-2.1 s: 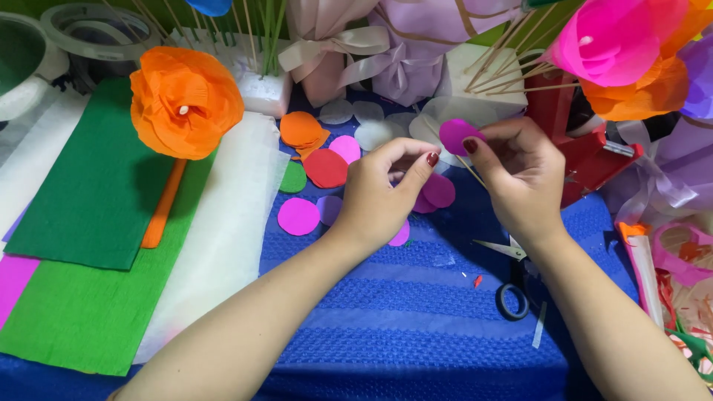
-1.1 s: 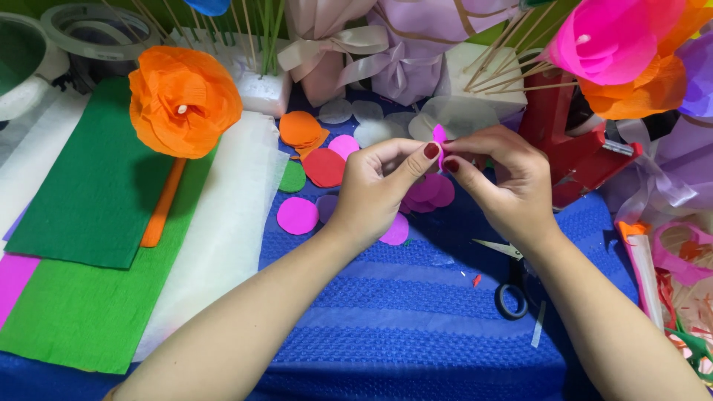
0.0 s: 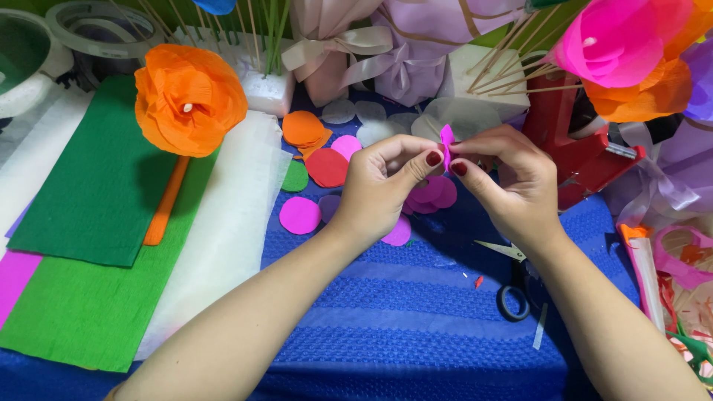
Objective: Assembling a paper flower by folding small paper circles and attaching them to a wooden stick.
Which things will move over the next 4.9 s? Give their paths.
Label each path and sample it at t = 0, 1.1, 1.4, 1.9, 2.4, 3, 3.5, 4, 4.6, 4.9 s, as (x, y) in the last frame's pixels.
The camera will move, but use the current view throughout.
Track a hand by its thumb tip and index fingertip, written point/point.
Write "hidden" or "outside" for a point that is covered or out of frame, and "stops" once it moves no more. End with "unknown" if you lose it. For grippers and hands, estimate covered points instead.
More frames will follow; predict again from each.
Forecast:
magenta paper circle: (447, 145) (439, 144) (447, 148) (432, 139) (436, 142) (439, 143) (440, 144) (442, 145) (442, 144) (436, 146)
left hand: (443, 150)/(444, 148) (440, 161)/(440, 153) (435, 159)/(434, 152) (419, 149)/(416, 150) (447, 156)/(444, 148) (449, 159)/(442, 148) (448, 152)/(445, 147) (448, 156)/(445, 148) (442, 155)/(441, 150) (445, 159)/(444, 156)
right hand: (453, 158)/(453, 145) (451, 160)/(445, 148) (461, 152)/(455, 149) (461, 152)/(466, 152) (453, 150)/(445, 148) stops

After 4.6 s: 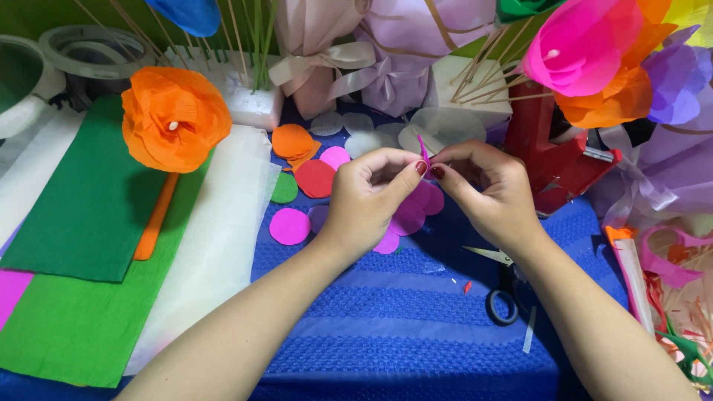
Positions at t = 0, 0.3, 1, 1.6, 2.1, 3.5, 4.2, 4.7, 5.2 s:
wooden stick with white tip: hidden hidden (436, 160) (453, 154) (441, 175) (430, 155) (436, 171) stops
magenta paper circle: (424, 154) (419, 156) (406, 145) (380, 129) (371, 134) (377, 133) (375, 147) (374, 154) (383, 171)
left hand: (424, 164)/(424, 159) (427, 168)/(427, 165) (388, 150)/(393, 154) (363, 138)/(369, 142) (357, 142)/(359, 141) (386, 155)/(385, 117) (398, 161)/(394, 145) (390, 166)/(394, 154) (388, 164)/(398, 166)
right hand: (433, 160)/(428, 156) (433, 162)/(426, 158) (440, 166)/(433, 175) (459, 158)/(466, 168) (452, 184)/(447, 190) (457, 164)/(434, 152) (459, 174)/(438, 171) stops

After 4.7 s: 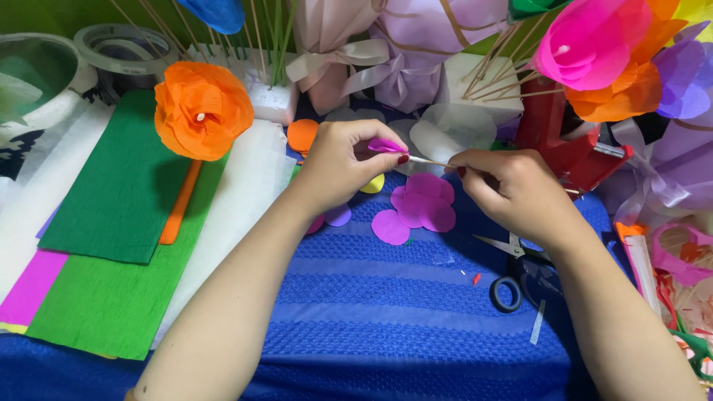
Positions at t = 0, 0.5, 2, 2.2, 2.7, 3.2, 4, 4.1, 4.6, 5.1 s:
wooden stick with white tip: (451, 167) (450, 168) (502, 206) (505, 219) (502, 211) (504, 204) (555, 194) (566, 194) (553, 197) (527, 203)
magenta paper circle: (387, 146) (395, 163) hidden hidden hidden hidden (449, 192) (455, 190) (475, 203) (477, 213)
small piece of clear tape: hidden hidden hidden hidden (603, 150) (594, 166) (461, 201) (465, 198) (484, 212) (479, 210)
left hand: (402, 158)/(406, 147) (401, 156)/(410, 158) (409, 179)/(412, 180) (413, 189)/(419, 190) (409, 185)/(413, 186) (407, 182)/(412, 185) (448, 186)/(446, 188) (447, 179)/(447, 192) (471, 225)/(466, 221) (479, 245)/(459, 241)
right hand: (470, 167)/(449, 168) (467, 170)/(453, 167) (634, 131)/(658, 106) (606, 130)/(619, 97) (613, 158)/(639, 139) (597, 169)/(628, 158) (475, 204)/(499, 205) (482, 204)/(508, 206) (500, 212)/(535, 217) (483, 201)/(519, 195)

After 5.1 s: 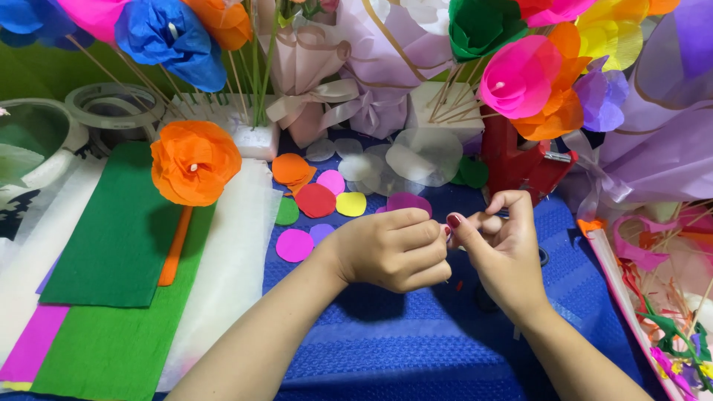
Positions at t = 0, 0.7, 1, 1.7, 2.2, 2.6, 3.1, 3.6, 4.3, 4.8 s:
wooden stick with white tip: (490, 216) (481, 214) (481, 217) (531, 195) (543, 174) (542, 183) (521, 190) (529, 179) (539, 180) (509, 189)
magenta paper circle: (447, 231) hidden hidden (420, 202) (411, 202) (415, 204) (437, 206) (416, 211) (427, 223) (429, 214)
left hand: (450, 259)/(436, 256) (444, 239)/(438, 239) (439, 232)/(438, 235) (423, 197)/(419, 196) (429, 205)/(415, 186) (424, 209)/(412, 185) (428, 199)/(424, 201) (423, 214)/(420, 208) (440, 231)/(441, 224) (410, 208)/(427, 195)
right hand: (455, 217)/(486, 209) (456, 227)/(468, 207) (451, 235)/(467, 214) (437, 211)/(434, 197) (439, 202)/(428, 199) (442, 204)/(430, 205) (445, 205)/(439, 199) (446, 204)/(434, 200) (451, 200)/(439, 207) (445, 207)/(441, 203)

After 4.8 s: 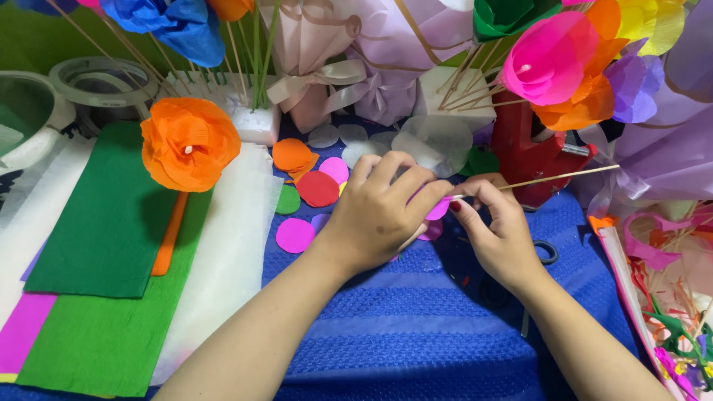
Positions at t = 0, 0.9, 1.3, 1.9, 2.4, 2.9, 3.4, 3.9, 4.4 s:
wooden stick with white tip: (526, 184) (525, 173) (546, 205) (542, 207) (537, 204) (540, 199) (522, 203) (474, 198) (452, 206)
magenta paper circle: (439, 207) (431, 212) (441, 211) (444, 214) (450, 193) (451, 196) (430, 210) (416, 192) (404, 180)
left hand: (421, 201)/(440, 188) (440, 220)/(442, 216) (444, 216)/(448, 220) (445, 199)/(450, 195) (437, 191)/(435, 171) (436, 194)/(435, 174) (432, 212)/(445, 200) (418, 193)/(420, 168) (413, 185)/(418, 171)
right hand: (456, 200)/(451, 195) (455, 202)/(450, 201) (457, 214)/(461, 214) (464, 211)/(474, 219) (476, 193)/(478, 207) (476, 194)/(479, 206) (456, 203)/(464, 214) (469, 196)/(463, 195) (450, 201)/(447, 200)

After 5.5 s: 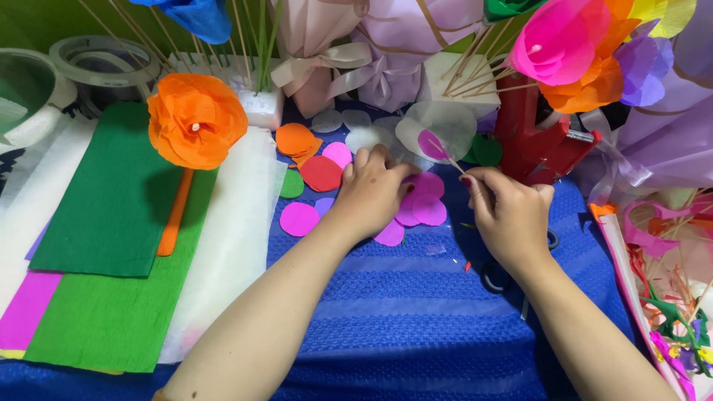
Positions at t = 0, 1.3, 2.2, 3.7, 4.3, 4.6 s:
wooden stick with white tip: (468, 176) (466, 175) (459, 189) (466, 189) (467, 189) (474, 195)
magenta paper circle: (432, 145) (432, 145) (423, 156) (427, 161) (429, 174) (420, 186)
magenta paper circle: (414, 182) (418, 162) (412, 165) (414, 169) (418, 180) (407, 193)
left hand: (408, 185)/(414, 173) (417, 155)/(417, 144) (430, 166)/(430, 152) (407, 148)/(430, 153) (421, 159)/(436, 166) (424, 168)/(428, 184)
right hand: (474, 178)/(464, 178) (472, 176)/(464, 175) (461, 186)/(454, 182) (463, 186)/(457, 183) (465, 186)/(459, 183) (459, 189)/(454, 188)

